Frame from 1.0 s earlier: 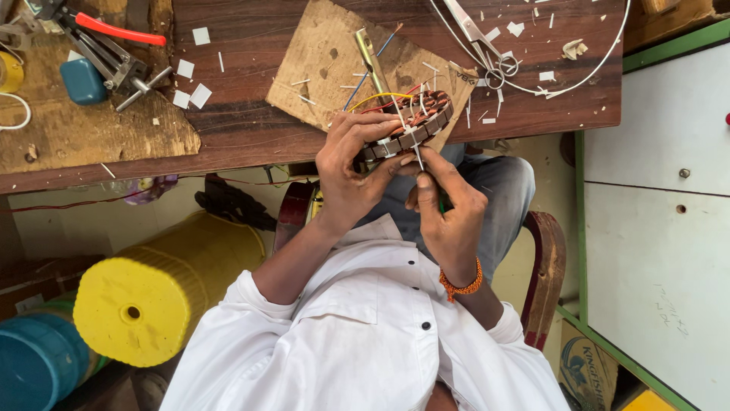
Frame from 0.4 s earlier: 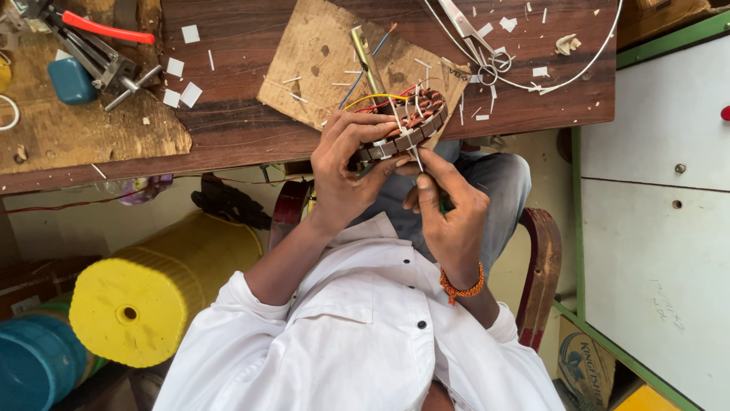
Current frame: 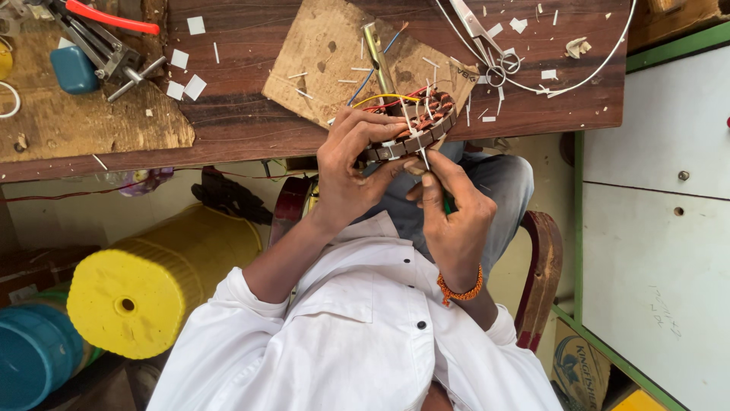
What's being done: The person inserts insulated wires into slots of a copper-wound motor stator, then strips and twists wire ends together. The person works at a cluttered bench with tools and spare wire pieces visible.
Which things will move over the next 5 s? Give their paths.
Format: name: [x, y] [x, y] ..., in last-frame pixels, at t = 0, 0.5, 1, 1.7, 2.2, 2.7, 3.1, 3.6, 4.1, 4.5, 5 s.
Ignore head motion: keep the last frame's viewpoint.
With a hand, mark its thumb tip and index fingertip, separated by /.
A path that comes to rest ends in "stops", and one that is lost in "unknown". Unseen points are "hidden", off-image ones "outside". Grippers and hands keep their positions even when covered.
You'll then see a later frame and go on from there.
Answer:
copper-wound motor stator with shaft and wires: [407, 124] [409, 121] [407, 122] [407, 122] [413, 125] [405, 95] [391, 71] [396, 71] [400, 75] [401, 82] [401, 82]
green-handled screwdriver: [437, 185] [439, 183] [432, 177] [433, 176] [436, 179] [467, 104] [496, 35] stops
metal scissors: [482, 40] [482, 40] [482, 40] [482, 40] [482, 40] [483, 36] [489, 5] [489, 5] hidden hidden hidden
stained square cardboard sheet: [363, 74] [363, 74] [363, 74] [363, 74] [363, 74] [370, 80] [378, 58] [380, 55] [381, 63] stops
small white insulation piece: hidden hidden hidden hidden hidden hidden [418, 80] [429, 100] [435, 117] [440, 116] [446, 116]
left hand: [411, 160]/[400, 128] [413, 154]/[405, 122] [413, 153]/[402, 123] [413, 154]/[401, 124] [415, 157]/[407, 127] [409, 129]/[394, 95] [407, 115]/[403, 77] [415, 124]/[416, 96] [419, 132]/[418, 110] [415, 146]/[413, 128] [417, 146]/[419, 126]
right hand: [428, 171]/[427, 151] [431, 168]/[430, 153] [425, 161]/[424, 147] [428, 162]/[426, 148] [427, 164]/[427, 153] [496, 89]/[502, 78] [473, 74]/[471, 54] [438, 116]/[468, 80] [449, 118]/[435, 96] [436, 134]/[427, 117] [436, 124]/[435, 112]

